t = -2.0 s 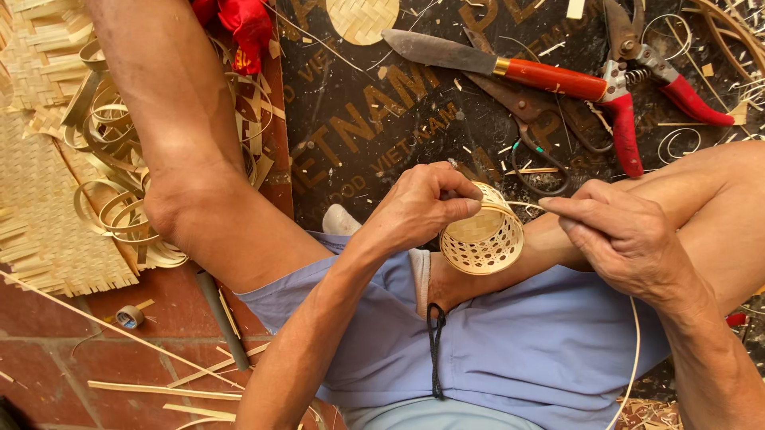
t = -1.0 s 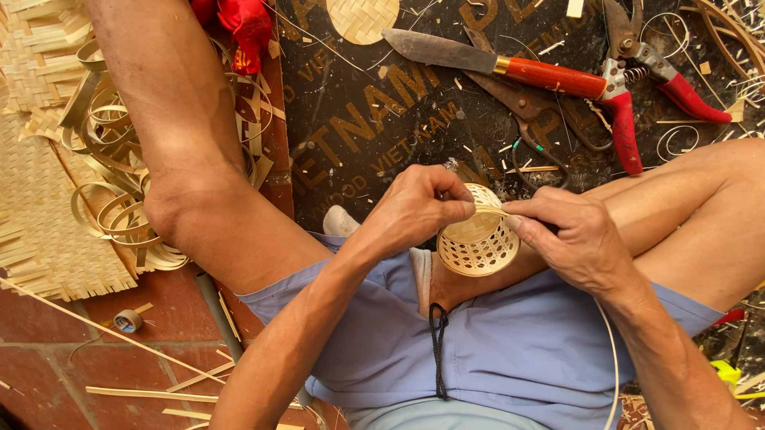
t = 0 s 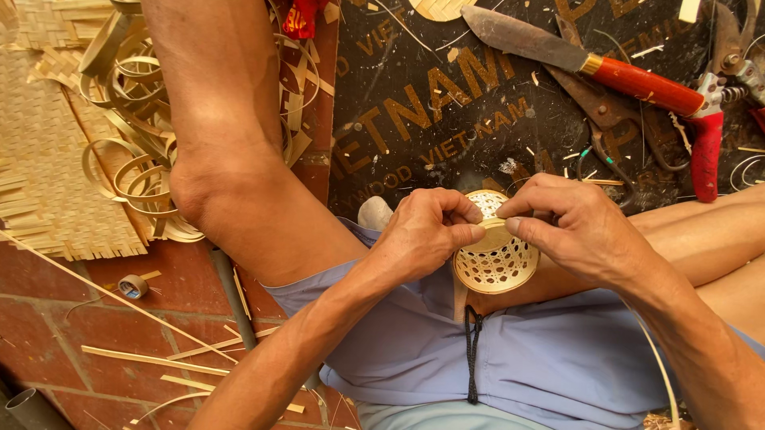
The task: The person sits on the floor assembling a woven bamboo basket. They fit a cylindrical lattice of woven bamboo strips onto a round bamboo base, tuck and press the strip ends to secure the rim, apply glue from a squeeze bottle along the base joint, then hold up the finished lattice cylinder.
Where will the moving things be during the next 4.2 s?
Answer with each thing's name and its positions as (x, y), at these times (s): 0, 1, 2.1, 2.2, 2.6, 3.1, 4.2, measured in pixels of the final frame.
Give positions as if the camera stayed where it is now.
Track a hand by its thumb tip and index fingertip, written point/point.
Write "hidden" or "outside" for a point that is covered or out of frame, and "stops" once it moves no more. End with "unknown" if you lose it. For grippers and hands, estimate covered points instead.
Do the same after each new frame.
woven bamboo lattice basket: (494, 245) (501, 258) (500, 256) (501, 258) (496, 267) (492, 257) (486, 260)
long thin bamboo rim strip: (649, 338) (614, 370) (622, 367) (641, 373) (582, 378) (488, 228) (651, 396)
left hand: (482, 233)/(474, 224) (476, 251)/(467, 240) (492, 240)/(491, 226) (492, 241)/(494, 227) (503, 236)/(496, 227) (467, 239)/(465, 229) (467, 235)/(470, 226)
right hand: (514, 228)/(506, 215) (509, 226)/(505, 217) (525, 227)/(526, 224) (524, 232)/(526, 225) (517, 238)/(515, 232) (504, 226)/(505, 224) (510, 232)/(506, 223)

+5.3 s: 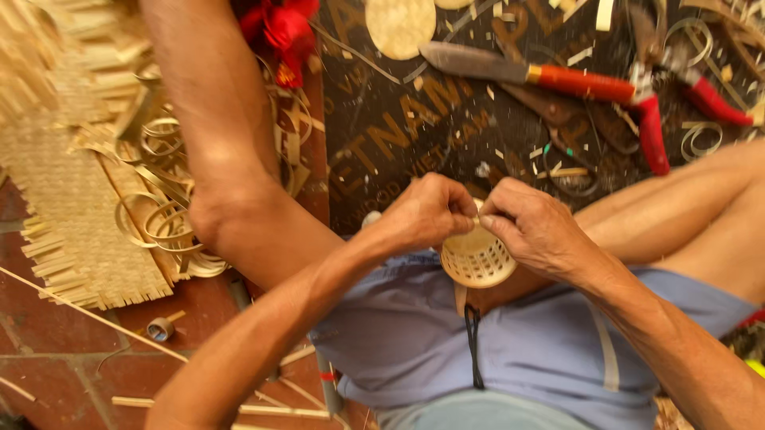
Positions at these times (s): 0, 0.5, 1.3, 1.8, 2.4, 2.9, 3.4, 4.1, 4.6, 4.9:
woven bamboo lattice basket: (478, 248) (494, 241) (490, 239) (481, 225) (474, 226) (475, 228) (483, 224) (502, 223) (487, 232) (489, 230)
long thin bamboo rim strip: (605, 340) (480, 219) (486, 225) (604, 244) (477, 227) (468, 221) (468, 200) (583, 176) (568, 151) (574, 179)
left hand: (472, 216)/(465, 212) (470, 229)/(468, 227) (486, 236)/(470, 230) (480, 256)/(472, 242) (470, 248)/(456, 238) (466, 230)/(451, 226) (461, 221)/(452, 220) (445, 245)/(446, 238) (446, 250)/(443, 245) (458, 250)/(454, 246)
right hand: (486, 220)/(490, 216) (498, 212)/(503, 205) (497, 228)/(500, 217) (501, 249)/(498, 227) (499, 226)/(497, 213) (473, 225)/(477, 210) (478, 192)/(479, 169) (522, 250)/(540, 222) (522, 249)/(530, 223) (482, 285)/(482, 269)

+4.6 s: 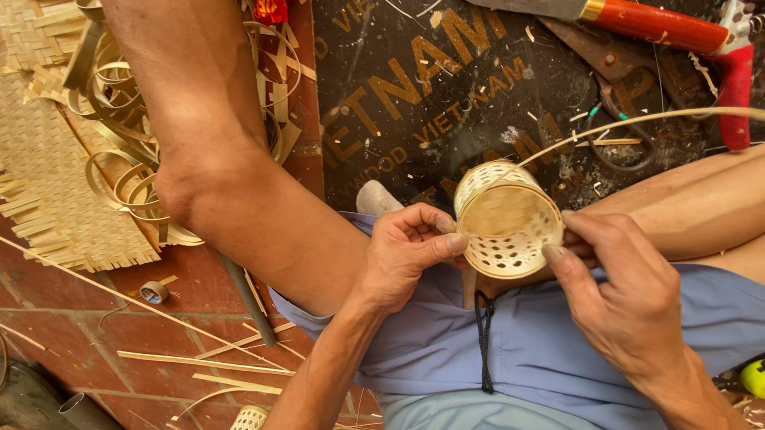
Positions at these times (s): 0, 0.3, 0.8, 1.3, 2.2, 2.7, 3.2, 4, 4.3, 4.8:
woven bamboo lattice basket: (508, 220) (509, 214) (511, 206) (531, 201) (503, 282) (462, 277) (468, 284) (467, 282) (457, 281) (451, 272)
long thin bamboo rim strip: (628, 121) (627, 157) (616, 151) (655, 177) (614, 216) (608, 258) (616, 272) (611, 275) (457, 280) (440, 267)
left hand: (456, 238)/(453, 230) (470, 236)/(465, 230) (474, 232)/(470, 222) (505, 232)/(499, 219) (512, 346)/(501, 274) (467, 347)/(446, 315) (459, 348)/(444, 317) (443, 324)/(434, 295) (446, 317)/(437, 292) (430, 300)/(430, 284)
right hand: (551, 245)/(565, 214) (496, 279)/(498, 262) (513, 273)/(496, 252) (508, 271)/(515, 240) (525, 332)/(499, 273) (450, 329)/(441, 288) (470, 313)/(460, 273) (497, 360)/(489, 303) (481, 284)/(487, 265) (461, 263)/(465, 249)

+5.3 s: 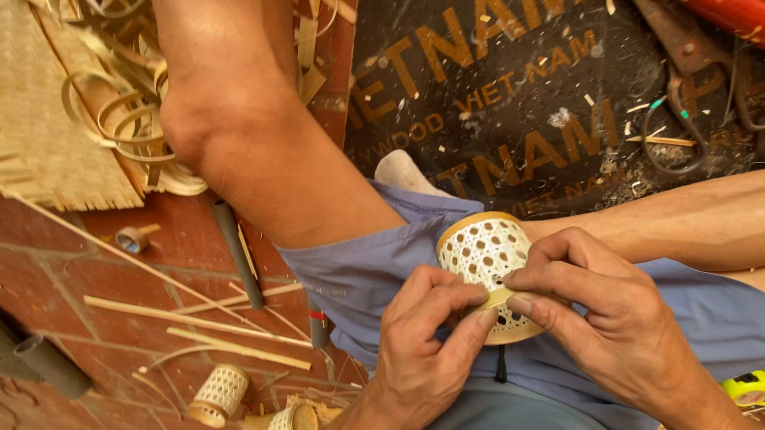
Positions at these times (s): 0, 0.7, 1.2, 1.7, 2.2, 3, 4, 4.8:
woven bamboo lattice basket: (490, 272) (482, 283) (471, 278) (563, 194) (560, 197) (571, 210) (577, 217) (583, 213)
long thin bamboo rim strip: (497, 296) (479, 333) (460, 323) (553, 184) (544, 190) (560, 190) (562, 195) (564, 197)
left hand: (486, 320)/(479, 298) (473, 352)/(462, 326) (467, 335)/(454, 310) (546, 207)/(530, 198) (536, 212)/(521, 207) (538, 211)/(531, 199) (549, 207)/(545, 196) (547, 219)/(550, 193)
right hand: (523, 306)/(518, 285) (513, 343)/(501, 316) (495, 325)/(480, 302) (580, 180)/(582, 162) (571, 182)/(574, 167) (602, 188)/(610, 174) (584, 194)/(589, 179) (587, 190)/(609, 180)

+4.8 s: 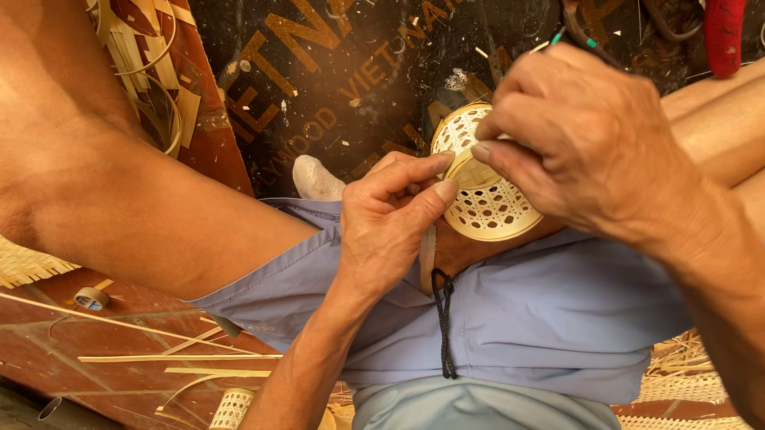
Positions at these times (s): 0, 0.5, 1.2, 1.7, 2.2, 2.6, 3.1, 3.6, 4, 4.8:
woven bamboo lattice basket: (484, 174) (482, 161) (454, 147) (457, 139) (443, 150) (431, 165) (450, 161) (475, 175) (473, 179) (491, 168)
long thin bamboo rim strip: (460, 161) (462, 76) (517, 6) (543, 0) (571, 10) (544, 16) (427, 158) (456, 146) (458, 146) (468, 142)
left hand: (454, 187)/(453, 157) (416, 169)/(426, 145) (405, 187)/(404, 159) (416, 195)/(411, 162) (426, 197)/(421, 166) (427, 197)/(422, 168) (425, 186)/(424, 164) (434, 166)/(437, 155) (446, 161)/(447, 144) (452, 166)/(451, 155)
right hand: (476, 149)/(495, 133) (502, 130)/(534, 95) (502, 135)/(508, 119) (418, 186)/(419, 175) (416, 184)/(415, 169) (430, 180)/(426, 151) (456, 145)/(461, 133) (484, 135)/(498, 122) (481, 141)/(497, 132) (500, 135)/(513, 114)

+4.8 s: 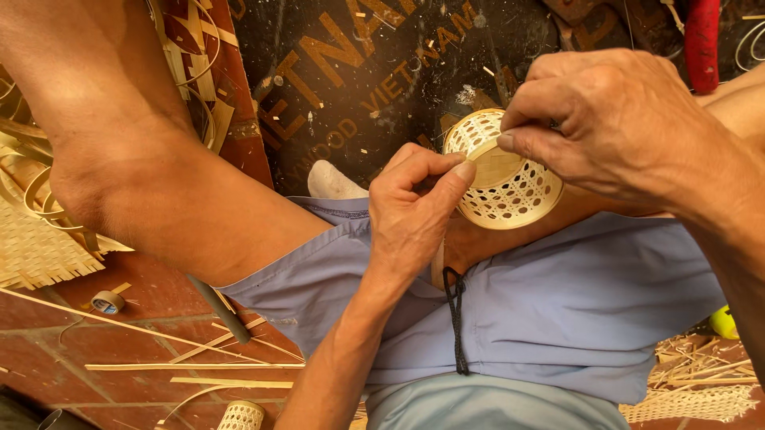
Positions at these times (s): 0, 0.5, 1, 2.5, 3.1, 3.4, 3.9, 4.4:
woven bamboo lattice basket: (502, 171) (507, 177) (507, 178) (522, 197) (517, 173) (517, 173) (519, 178) (517, 180)
long thin bamboo rim strip: (482, 148) (495, 147) (497, 151) hidden (521, 142) (395, 123) (399, 121) (406, 126)
left hand: (467, 169)/(466, 160) (485, 156)/(485, 136) (478, 170)/(477, 154) (471, 184)/(500, 161) (477, 169)/(499, 147) (478, 187)/(506, 148) (474, 182)/(499, 150) (450, 178)/(454, 149)
right hand: (511, 141)/(522, 123) (511, 145)/(508, 133) (520, 155)/(531, 146) (480, 129)/(484, 113) (538, 202)/(533, 182) (518, 149)/(513, 133) (566, 116)/(555, 95) (602, 152)/(585, 137)

